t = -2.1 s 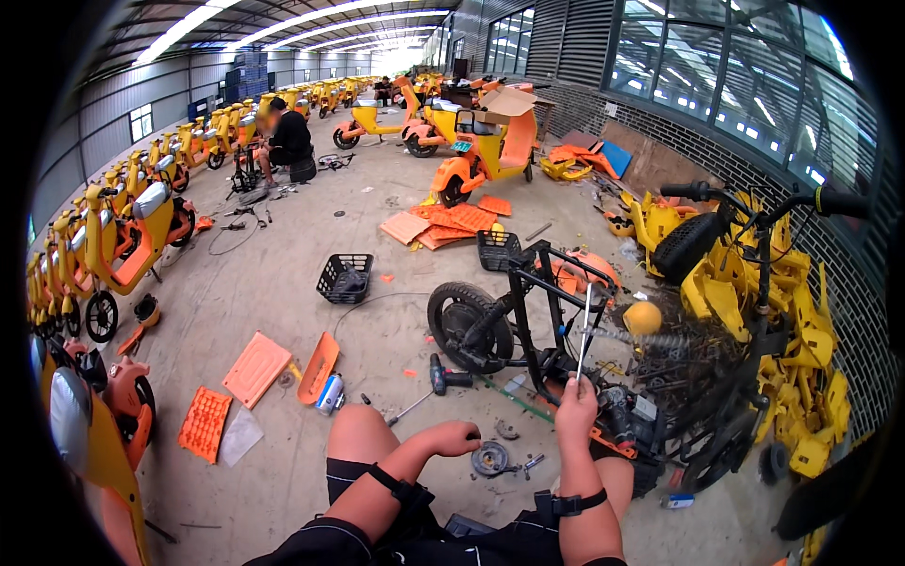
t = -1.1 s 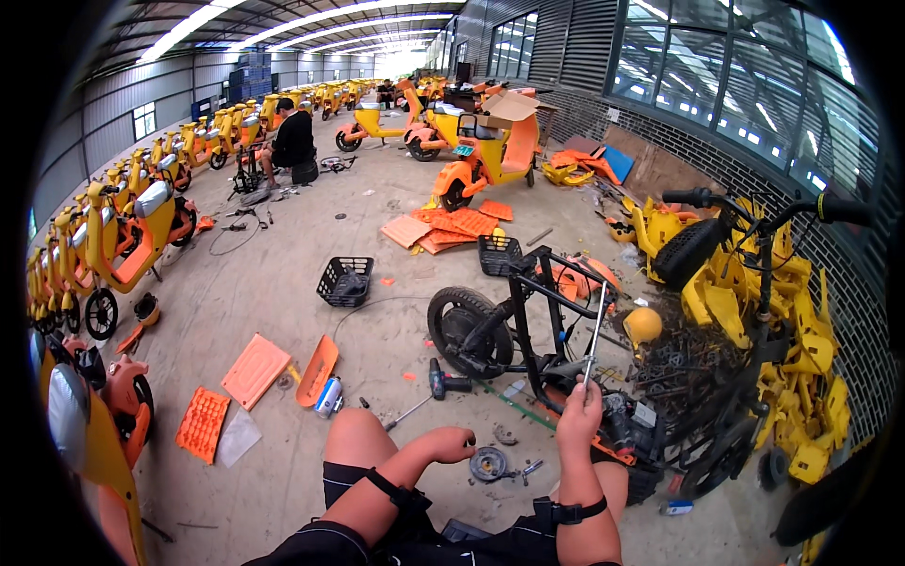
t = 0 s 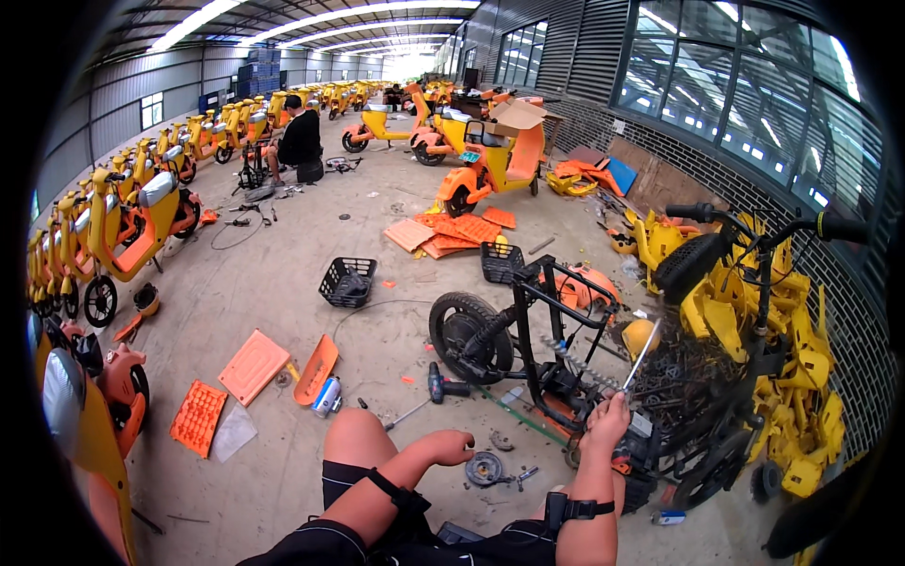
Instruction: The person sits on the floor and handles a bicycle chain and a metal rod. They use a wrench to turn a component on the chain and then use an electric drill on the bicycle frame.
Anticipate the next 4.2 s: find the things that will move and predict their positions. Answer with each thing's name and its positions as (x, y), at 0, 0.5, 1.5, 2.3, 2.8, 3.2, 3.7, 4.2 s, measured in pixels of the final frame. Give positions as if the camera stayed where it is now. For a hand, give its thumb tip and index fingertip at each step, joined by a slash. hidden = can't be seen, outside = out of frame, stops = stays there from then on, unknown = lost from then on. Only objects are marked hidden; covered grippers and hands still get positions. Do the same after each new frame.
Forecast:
steel T-handle socket wrench: (641, 357) (664, 349) (609, 339) (588, 339) (604, 340) (605, 341) (581, 343) (576, 343)
metal bicycle chain: (583, 369) (613, 408) (537, 370) (612, 410) (533, 387) (629, 433) (517, 380) (604, 404)
right hand: (622, 393)/(608, 397) (632, 389)/(620, 390) (586, 389)/(575, 391) (571, 393)/(560, 396) (581, 394)/(571, 395) (582, 393)/(572, 393) (565, 400)/(556, 401) (561, 400)/(552, 403)

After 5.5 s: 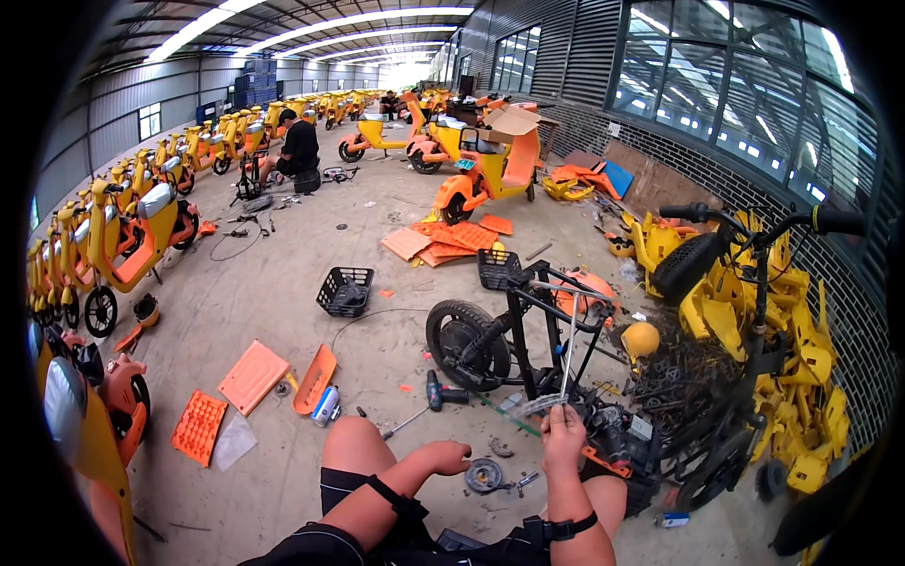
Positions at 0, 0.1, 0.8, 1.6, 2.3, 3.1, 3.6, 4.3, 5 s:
steel T-handle socket wrench: (570, 345) (566, 346) (504, 370) (486, 405) (483, 414) (474, 429) (476, 433) stops
metal bicycle chain: (537, 406) (513, 426) (537, 423) (504, 441) (513, 438) (511, 443) (516, 444) stops
left hand: (468, 466)/(465, 456) (469, 466)/(466, 456) (473, 451)/(473, 440) (478, 435)/(478, 422) (473, 433)/(472, 417) (462, 434)/(458, 414) (464, 434)/(467, 422) (476, 446)/(479, 440) (479, 440)/(475, 436)
right hand: (560, 406)/(551, 405) (554, 408)/(546, 407) (527, 421)/(537, 414) (510, 434)/(521, 427) (509, 439)/(518, 429) (502, 447)/(512, 441) (504, 449)/(516, 443) (510, 450)/(519, 445) (516, 446)/(524, 442)

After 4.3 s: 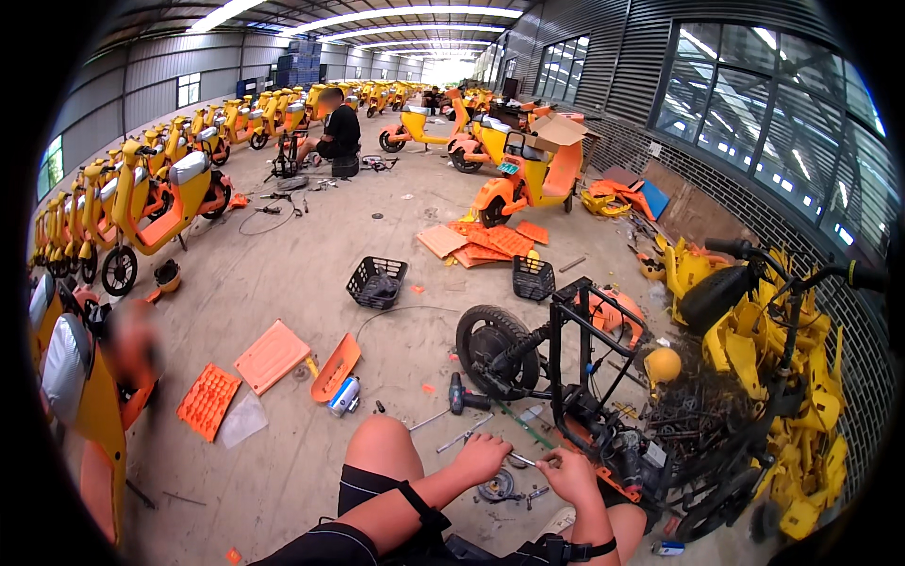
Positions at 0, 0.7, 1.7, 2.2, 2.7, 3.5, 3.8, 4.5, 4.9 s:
steel T-handle socket wrench: (508, 453) (507, 449) (512, 462) (508, 461) (515, 459) (522, 457) (522, 460) (523, 444) (507, 429)
metal bicycle chain: (546, 460) (548, 457) (538, 473) (530, 477) (543, 458) (552, 452) (552, 455) (520, 464) (520, 457)
left hand: (501, 457)/(504, 452) (505, 452)/(501, 447) (506, 464)/(505, 459) (510, 469)/(512, 463) (524, 463)/(523, 458) (517, 464)/(515, 459) (517, 470)/(513, 464) (513, 456)/(509, 453) (510, 442)/(511, 438)
right hand: (537, 466)/(546, 462) (543, 462)/(551, 459) (527, 475)/(536, 466) (524, 473)/(519, 467) (537, 458)/(537, 450) (545, 447)/(548, 439) (543, 454)/(547, 445) (521, 467)/(533, 455) (515, 464)/(531, 446)

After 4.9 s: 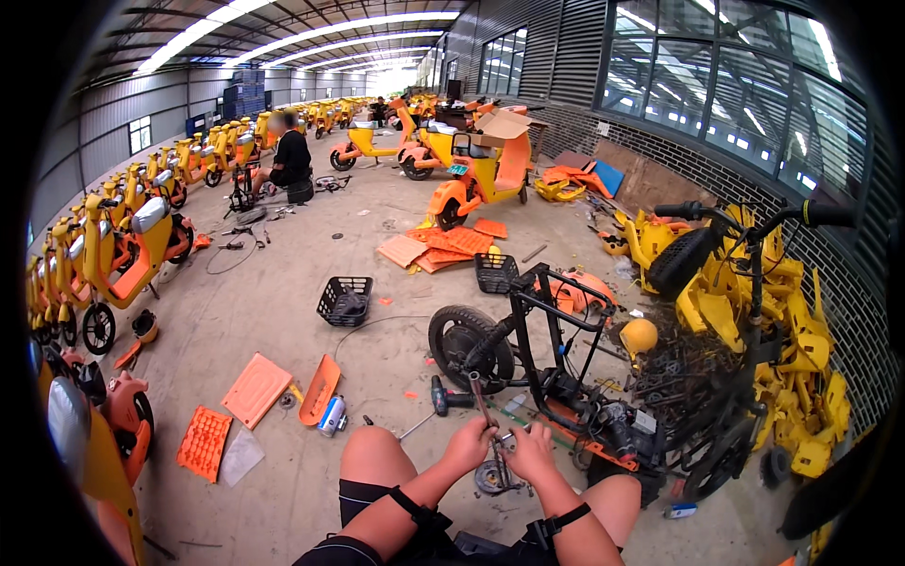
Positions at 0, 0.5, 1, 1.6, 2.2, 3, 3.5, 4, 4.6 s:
steel T-handle socket wrench: (486, 419) (499, 421) (488, 398) (491, 395) (484, 395) (494, 404) (501, 408) (508, 405) (504, 412)
metal bicycle chain: (505, 444) (491, 454) (477, 479) (497, 464) (508, 453) (527, 432) (541, 428) (533, 423) (528, 419)
right hand: (502, 451)/(514, 432) (485, 455)/(493, 454) (491, 460)/(497, 456) (512, 453)/(512, 444) (513, 434)/(519, 428) (554, 412)/(557, 407) (529, 445)/(531, 434) (537, 415)/(537, 401) (544, 413)/(548, 402)

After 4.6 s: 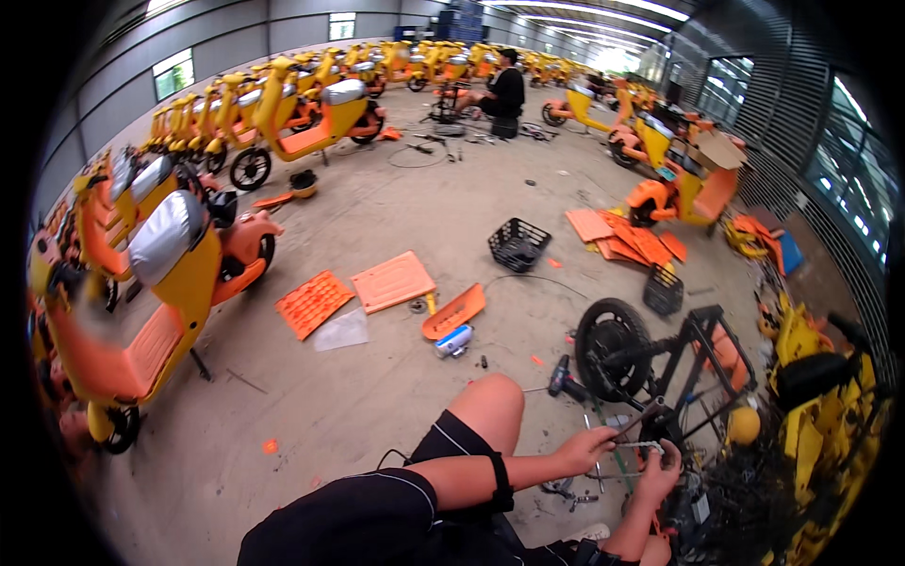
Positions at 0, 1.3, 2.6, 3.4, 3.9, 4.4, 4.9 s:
steel T-handle socket wrench: (625, 429) (617, 435) (595, 408) (601, 400) (595, 407) (615, 399) (622, 408)
metal bicycle chain: (636, 447) (592, 475) (566, 468) (589, 455) (596, 455) (603, 445) (608, 453)
left hand: (611, 445)/(616, 437) (604, 446)/(610, 443) (592, 427)/(589, 427) (593, 412)/(597, 418) (593, 417)/(595, 420) (608, 416)/(613, 414) (619, 429)/(623, 424)
right hand: (653, 450)/(662, 442) (604, 482)/(608, 477) (560, 469)/(575, 473) (589, 460)/(598, 460) (603, 456)/(615, 451) (590, 467)/(601, 465) (627, 457)/(634, 456)

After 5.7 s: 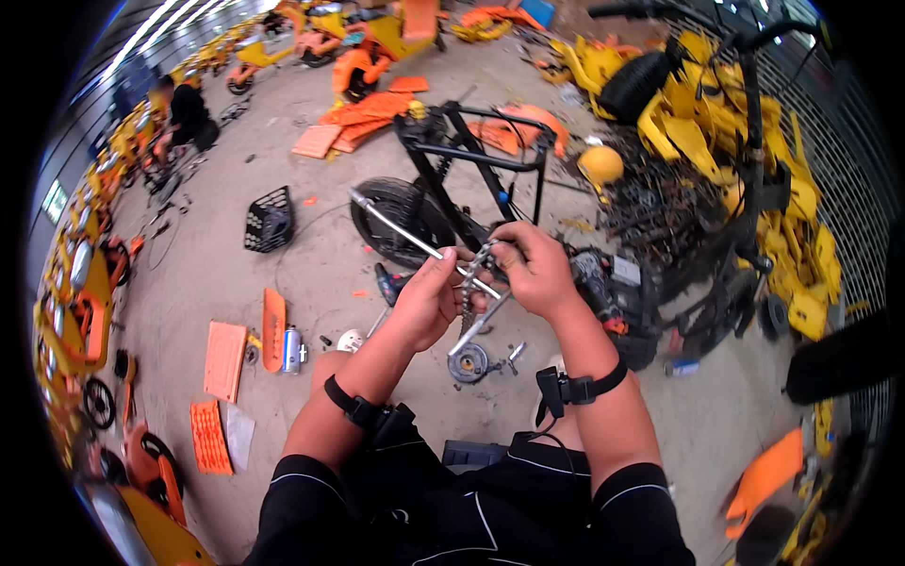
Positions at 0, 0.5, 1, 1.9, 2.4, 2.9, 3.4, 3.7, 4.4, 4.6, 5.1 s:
steel T-handle socket wrench: (428, 249) (417, 232) (341, 230) (462, 367) stops
metal bicycle chain: (472, 277) (445, 275) (400, 253) (458, 332) (463, 317) (421, 261) (432, 236) (426, 234) (389, 246) (395, 264) (399, 258)
grey cordless drill with red-trimmed grip: (594, 277) (597, 274) (567, 251) (597, 251) (598, 246) (581, 269) (505, 303) (490, 294) (467, 295) stops
left hand: (446, 248)/(470, 260) (430, 247)/(449, 252) (385, 228)/(399, 222) (460, 328)/(459, 330) (462, 296)/(466, 288) (419, 256)/(411, 213) (432, 254)/(398, 198) (429, 255)/(393, 201) (380, 236)/(379, 212) (376, 238)/(383, 215) (384, 239)/(394, 217)
right hand: (494, 251)/(496, 242) (598, 294)/(608, 286) (569, 275)/(589, 263) (570, 245)/(575, 239) (570, 243)/(572, 239) (544, 293)/(543, 254) (478, 339)/(472, 320) (469, 335)/(465, 303) (452, 333)/(443, 308) stops

